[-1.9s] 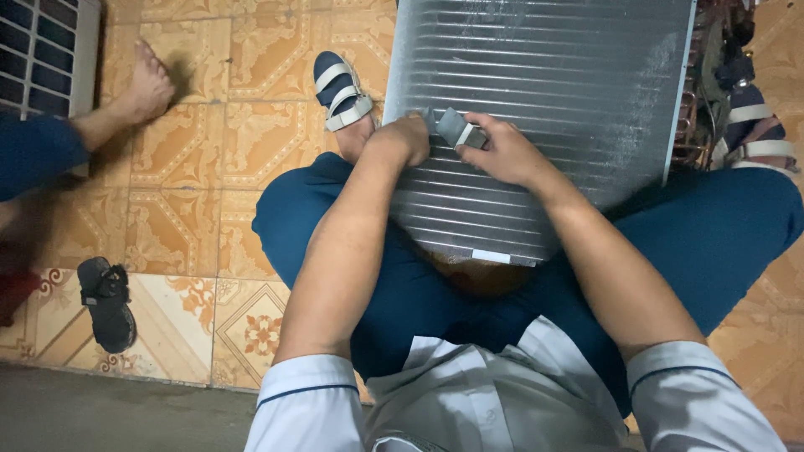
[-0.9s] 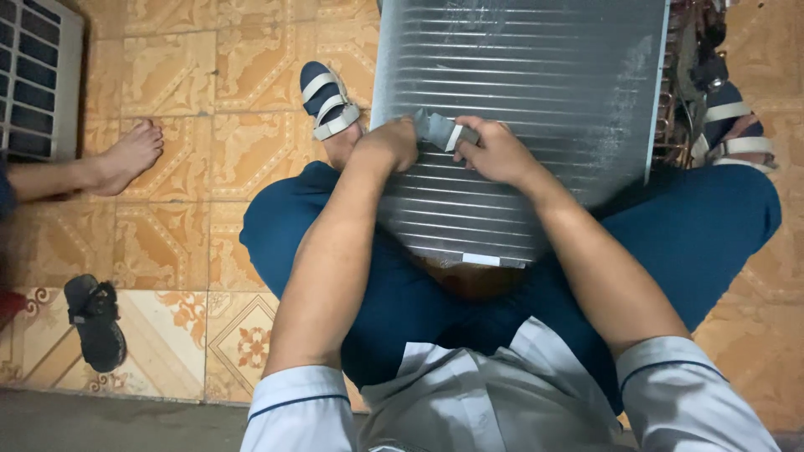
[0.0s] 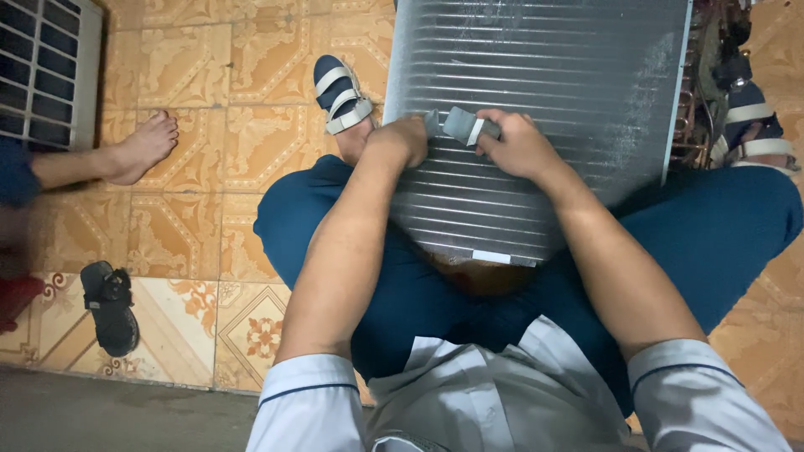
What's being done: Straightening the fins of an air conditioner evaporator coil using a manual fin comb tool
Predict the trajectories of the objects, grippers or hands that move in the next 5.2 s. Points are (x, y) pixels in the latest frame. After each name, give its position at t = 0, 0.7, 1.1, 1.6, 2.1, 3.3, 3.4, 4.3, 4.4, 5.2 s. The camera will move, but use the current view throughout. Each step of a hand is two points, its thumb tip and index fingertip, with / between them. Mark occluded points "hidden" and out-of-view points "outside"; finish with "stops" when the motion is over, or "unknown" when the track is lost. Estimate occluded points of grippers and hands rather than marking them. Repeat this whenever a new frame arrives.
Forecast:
left hand: (411, 153)/(412, 135) (425, 152)/(419, 128) (416, 162)/(423, 146) (415, 146)/(410, 139) (414, 150)/(412, 145) (412, 162)/(418, 152) (413, 160)/(418, 154) (404, 158)/(406, 145) (408, 153)/(409, 139) (416, 145)/(412, 139)
right hand: (485, 139)/(478, 118) (486, 139)/(473, 118) (478, 136)/(463, 115) (483, 135)/(468, 116) (479, 134)/(464, 115) (475, 142)/(470, 137) (475, 141)/(468, 141) (481, 141)/(473, 136) (480, 141)/(475, 133) (474, 141)/(477, 124)

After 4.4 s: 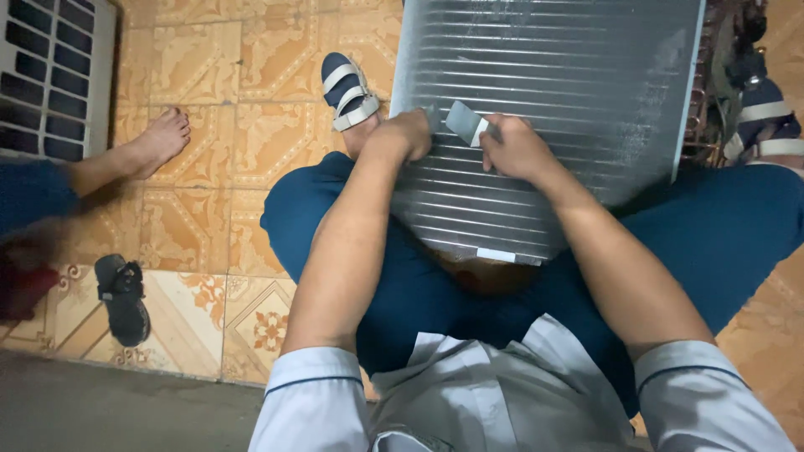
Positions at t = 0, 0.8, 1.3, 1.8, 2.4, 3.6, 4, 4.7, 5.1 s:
metal fin comb blade with white tape band: (476, 131) (478, 132) (477, 130) (476, 132) (475, 134) (557, 76) (552, 74) (524, 113) (517, 118)
plain gray metal strip: (432, 119) (435, 119) (437, 119) (437, 119) (438, 120) (475, 158) (504, 158) stops
left hand: (414, 150)/(415, 136) (421, 142)/(418, 136) (424, 138)/(422, 129) (425, 136)/(423, 128) (425, 145)/(427, 128) (475, 159)/(495, 108) (426, 155)/(473, 89) (255, 79)/(266, 19) (302, 86)/(324, 42)
right hand: (486, 139)/(481, 130) (480, 139)/(484, 122) (486, 140)/(481, 123) (482, 140)/(483, 124) (478, 141)/(479, 120) (570, 91)/(559, 59) (563, 89)/(558, 56) (539, 122)/(512, 108) (532, 127)/(507, 120)

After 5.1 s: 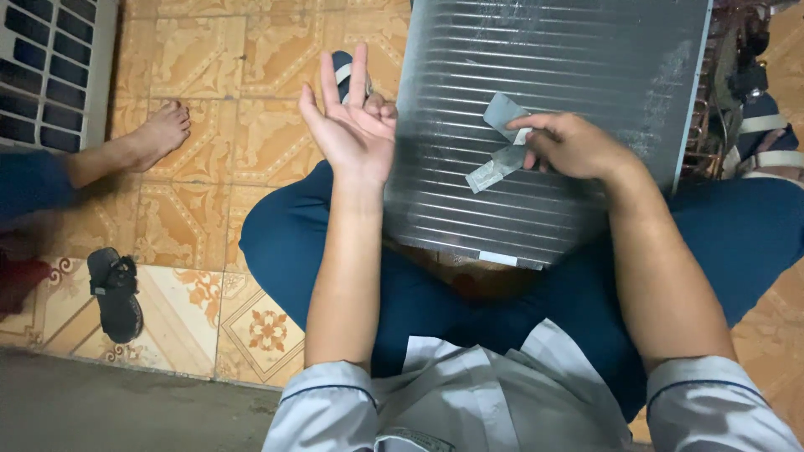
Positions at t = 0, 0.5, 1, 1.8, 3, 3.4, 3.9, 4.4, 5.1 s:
metal fin comb blade with white tape band: (516, 127) (512, 132) (512, 136) (509, 127) (532, 108) (528, 112) (528, 118) (525, 123) (525, 126)
left hand: (303, 92)/(326, 49) (324, 87)/(347, 55) (337, 72)/(402, 46) (509, 157)/(522, 154) (386, 88)/(403, 102) (389, 83)/(404, 83) (380, 83)/(409, 73) (380, 82)/(408, 71) (439, 128)/(465, 57)

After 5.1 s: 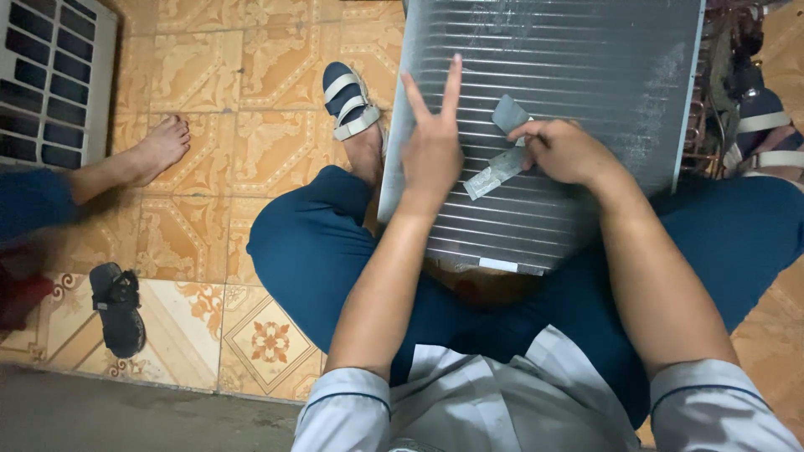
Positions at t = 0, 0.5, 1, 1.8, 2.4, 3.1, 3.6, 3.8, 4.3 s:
plain gray metal strip: (500, 169) (500, 169) (498, 169) (507, 184) stops
left hand: (430, 131)/(453, 60) (398, 112)/(408, 43) (476, 176)/(465, 171) (493, 196)/(490, 204) (499, 196)/(493, 202) (505, 200)/(497, 202) (514, 198)/(497, 199) (517, 198)/(496, 200) (522, 198)/(496, 199)

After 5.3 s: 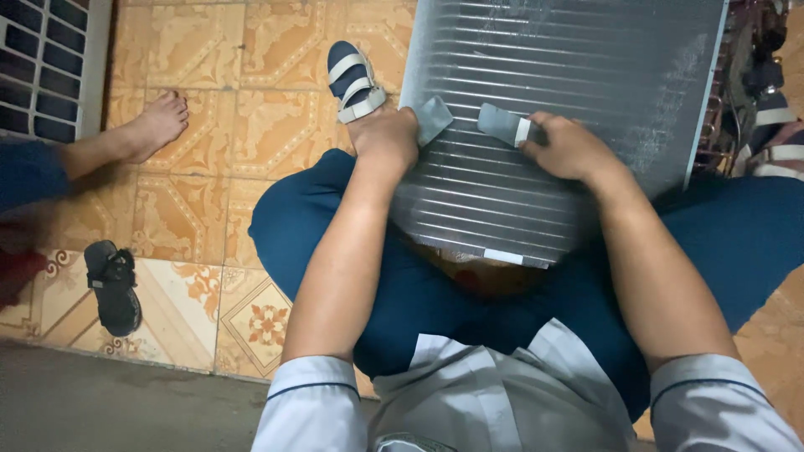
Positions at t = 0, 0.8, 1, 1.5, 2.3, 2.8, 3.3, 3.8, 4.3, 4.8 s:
metal fin comb blade with white tape band: (516, 129) (517, 130) (546, 69) (576, 46) (521, 87) (511, 131) (497, 133) (487, 138) stops
plain gray metal strip: (427, 123) (440, 128) (442, 128) (442, 131) (437, 132) (419, 115) (429, 141) (435, 124) stops
left hand: (394, 138)/(400, 130) (405, 134)/(415, 122) (411, 156)/(408, 135) (416, 160)/(415, 135) (401, 138)/(411, 132) (390, 125)/(397, 118) (391, 163)/(390, 159) (417, 137)/(416, 131) (415, 130)/(419, 130) (417, 130)/(419, 131)
right hand: (529, 149)/(529, 127) (527, 151)/(527, 122) (553, 94)/(551, 73) (567, 81)/(577, 50) (524, 113)/(526, 97) (515, 149)/(520, 135) (501, 160)/(505, 124) (497, 150)/(494, 136) (495, 148)/(486, 142) (493, 148)/(487, 136)

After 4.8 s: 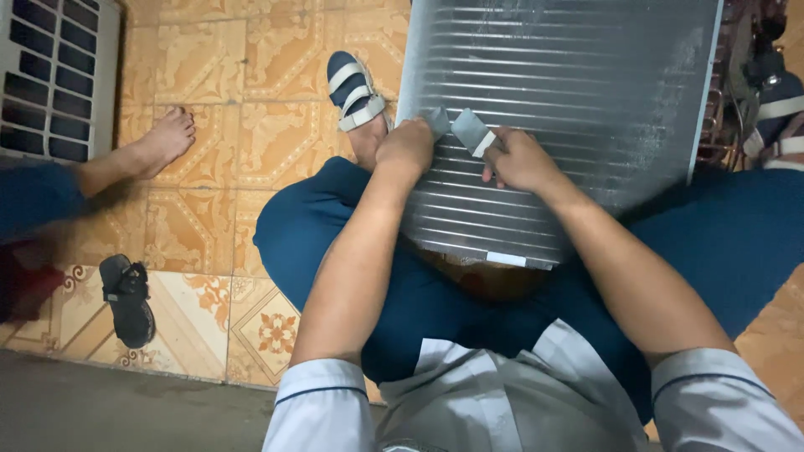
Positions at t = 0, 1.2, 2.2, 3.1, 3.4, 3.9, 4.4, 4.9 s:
metal fin comb blade with white tape band: (481, 141) (482, 140) (497, 130) (502, 131) (500, 131) (499, 129) (499, 134) (496, 136)
plain gray metal strip: (435, 123) (437, 123) (436, 127) (449, 127) (445, 126) (451, 123) stops
left hand: (415, 135)/(417, 136) (422, 141)/(422, 143) (412, 138)/(416, 131) (420, 144)/(424, 142) (420, 141)/(422, 134) (427, 140)/(428, 135) (437, 140)/(436, 138) (435, 138)/(433, 140)
right hand: (490, 151)/(484, 140) (490, 144)/(488, 136) (507, 136)/(506, 116) (506, 144)/(508, 121) (510, 141)/(511, 117) (506, 144)/(505, 124) (504, 146)/(508, 128) (498, 151)/(498, 140)

